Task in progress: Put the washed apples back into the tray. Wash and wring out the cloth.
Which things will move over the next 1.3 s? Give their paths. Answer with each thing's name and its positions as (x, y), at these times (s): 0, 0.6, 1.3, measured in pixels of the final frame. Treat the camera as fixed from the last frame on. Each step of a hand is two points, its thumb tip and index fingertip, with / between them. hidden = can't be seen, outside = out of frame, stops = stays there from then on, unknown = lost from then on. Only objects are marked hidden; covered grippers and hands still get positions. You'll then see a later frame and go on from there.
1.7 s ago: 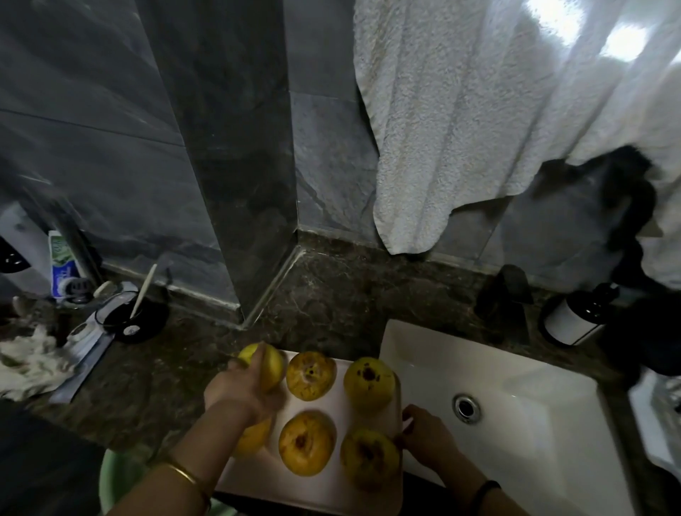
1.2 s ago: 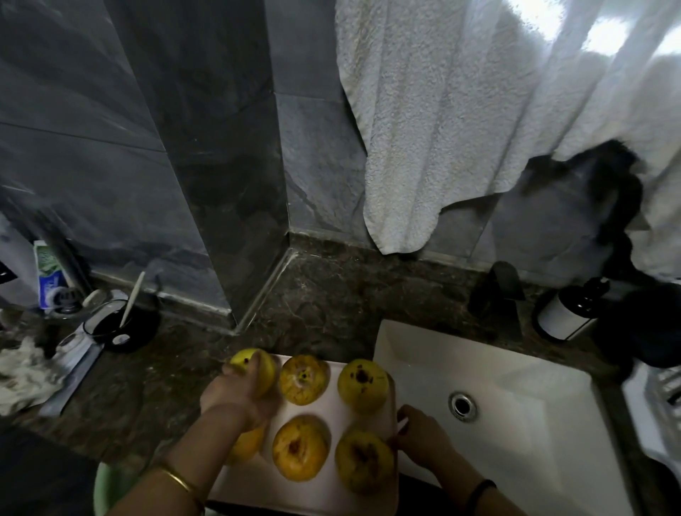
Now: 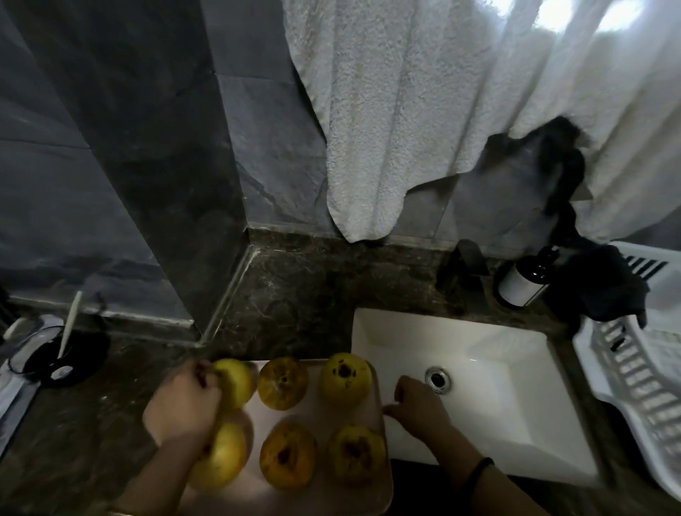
left hand: (204, 371)/(202, 371) (355, 356)/(349, 332) (433, 343)/(432, 330)
right hand: (383, 403)/(395, 400) (537, 320)/(540, 307) (618, 269)/(594, 272)

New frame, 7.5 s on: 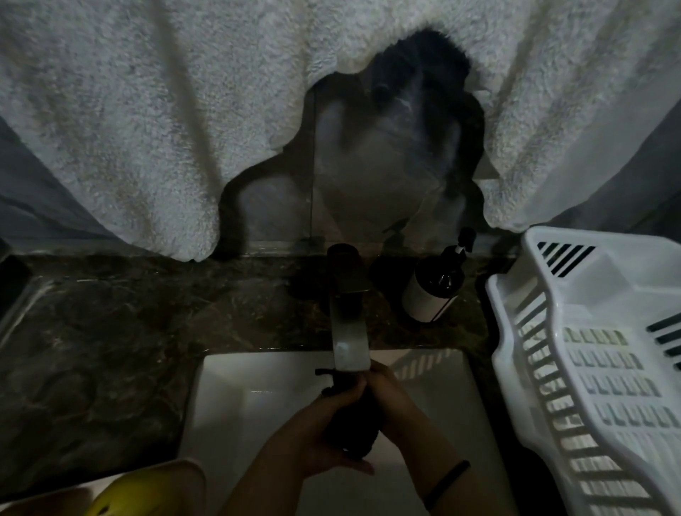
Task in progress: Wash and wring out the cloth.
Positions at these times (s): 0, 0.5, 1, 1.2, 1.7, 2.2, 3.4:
purple and dark gray cloth: (353, 417) (348, 393) (356, 389) (350, 400) (352, 392) (344, 413) (355, 398)
left hand: (362, 389)/(369, 404) (364, 420)/(353, 400) (369, 401)/(345, 378) (336, 357)/(339, 362) (332, 365)/(335, 374) (335, 357)/(349, 370) (284, 345)/(300, 368)

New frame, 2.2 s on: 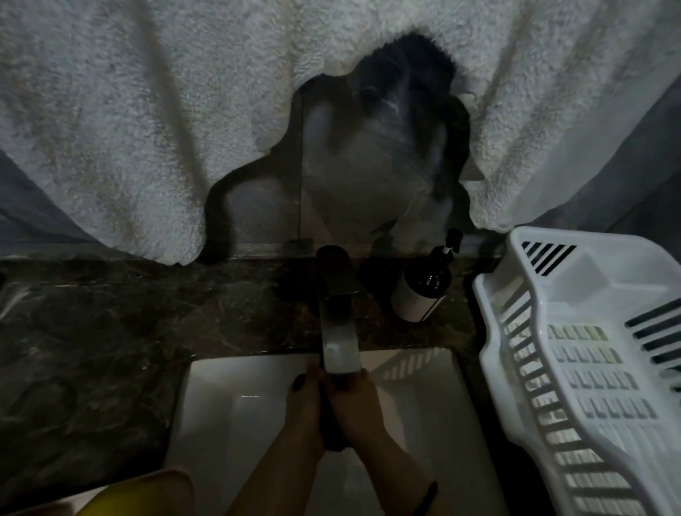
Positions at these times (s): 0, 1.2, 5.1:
purple and dark gray cloth: (334, 415) (345, 400) (330, 391)
left hand: (325, 359)/(339, 372) (273, 348)/(290, 371) (329, 357)/(340, 361)
right hand: (324, 367)/(328, 371) (396, 385)/(395, 387) (359, 299)/(348, 311)

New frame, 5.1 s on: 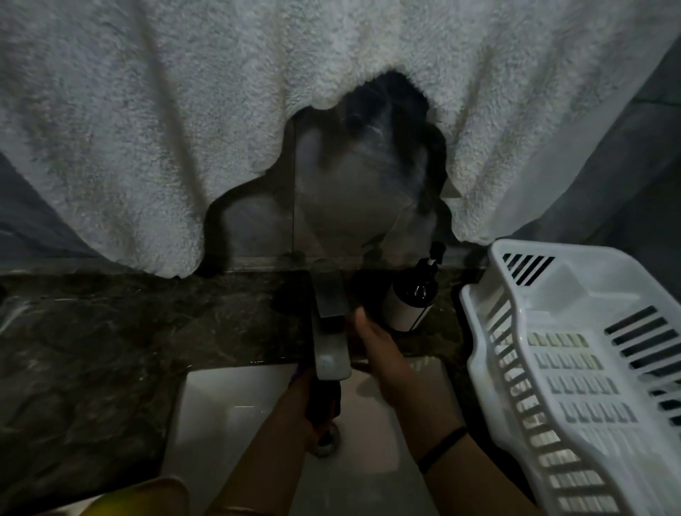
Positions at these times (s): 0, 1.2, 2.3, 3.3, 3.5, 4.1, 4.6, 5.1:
purple and dark gray cloth: (322, 399) (339, 426) (371, 405) (360, 397) (360, 395) (344, 409) (354, 360) (370, 358)
left hand: (321, 366)/(333, 369) (360, 449)/(356, 450) (399, 454)/(390, 433) (380, 412)/(354, 391) (387, 426)/(376, 400) (350, 416)/(349, 432) (377, 384)/(356, 375) (408, 376)/(385, 353)
right hand: (350, 309)/(339, 321) (330, 386)/(325, 391) (343, 353)/(342, 366) (338, 350)/(350, 357) (332, 364)/(335, 349) (349, 321)/(345, 362) (386, 319)/(353, 323) (387, 339)/(359, 337)

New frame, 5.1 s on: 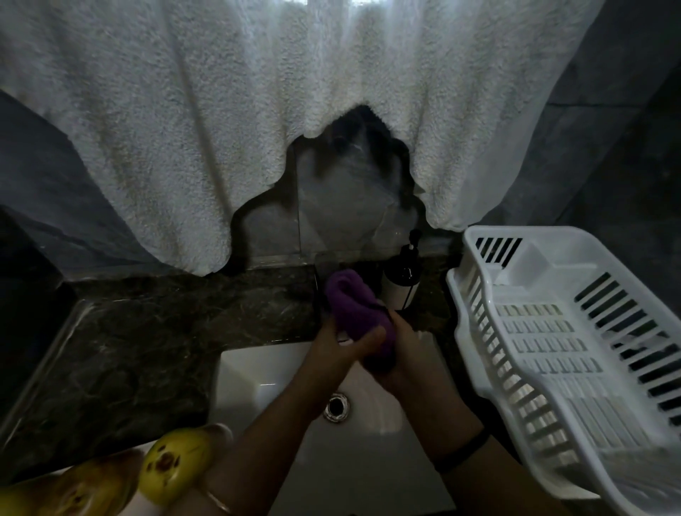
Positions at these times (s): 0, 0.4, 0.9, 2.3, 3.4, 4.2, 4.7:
purple and dark gray cloth: (360, 314) (370, 369) (376, 316) (360, 327) (355, 313) (351, 322) (352, 295)
left hand: (384, 319)/(368, 306) (399, 368)/(396, 357) (379, 286)/(414, 311) (360, 345)/(349, 342) (336, 239)/(356, 256) (310, 277)/(338, 315) (306, 278)/(320, 285)
right hand: (373, 303)/(353, 304) (347, 325)/(353, 332) (424, 281)/(375, 295) (369, 288)/(359, 302) (381, 309)/(392, 321) (389, 243)/(354, 261) (384, 261)/(374, 240)

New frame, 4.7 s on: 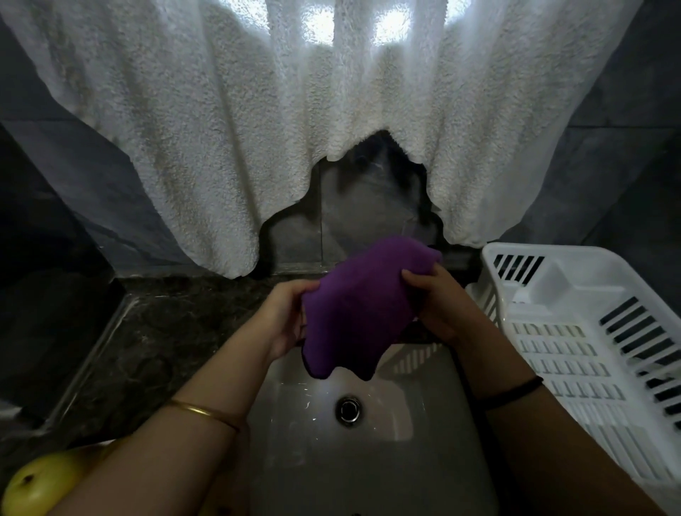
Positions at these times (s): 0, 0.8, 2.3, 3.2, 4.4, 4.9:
purple and dark gray cloth: (364, 305) (358, 320) (327, 288) (478, 284) (499, 275) (481, 279)
left hand: (322, 287)/(335, 295) (309, 280)/(298, 272) (334, 270)/(335, 278) (367, 315)/(372, 318) (349, 317)/(355, 319) (339, 320)/(344, 324)
right hand: (396, 275)/(389, 255) (404, 276)/(436, 273) (361, 264)/(339, 281) (503, 259)/(498, 263) (525, 265)/(527, 260) (487, 274)/(509, 272)

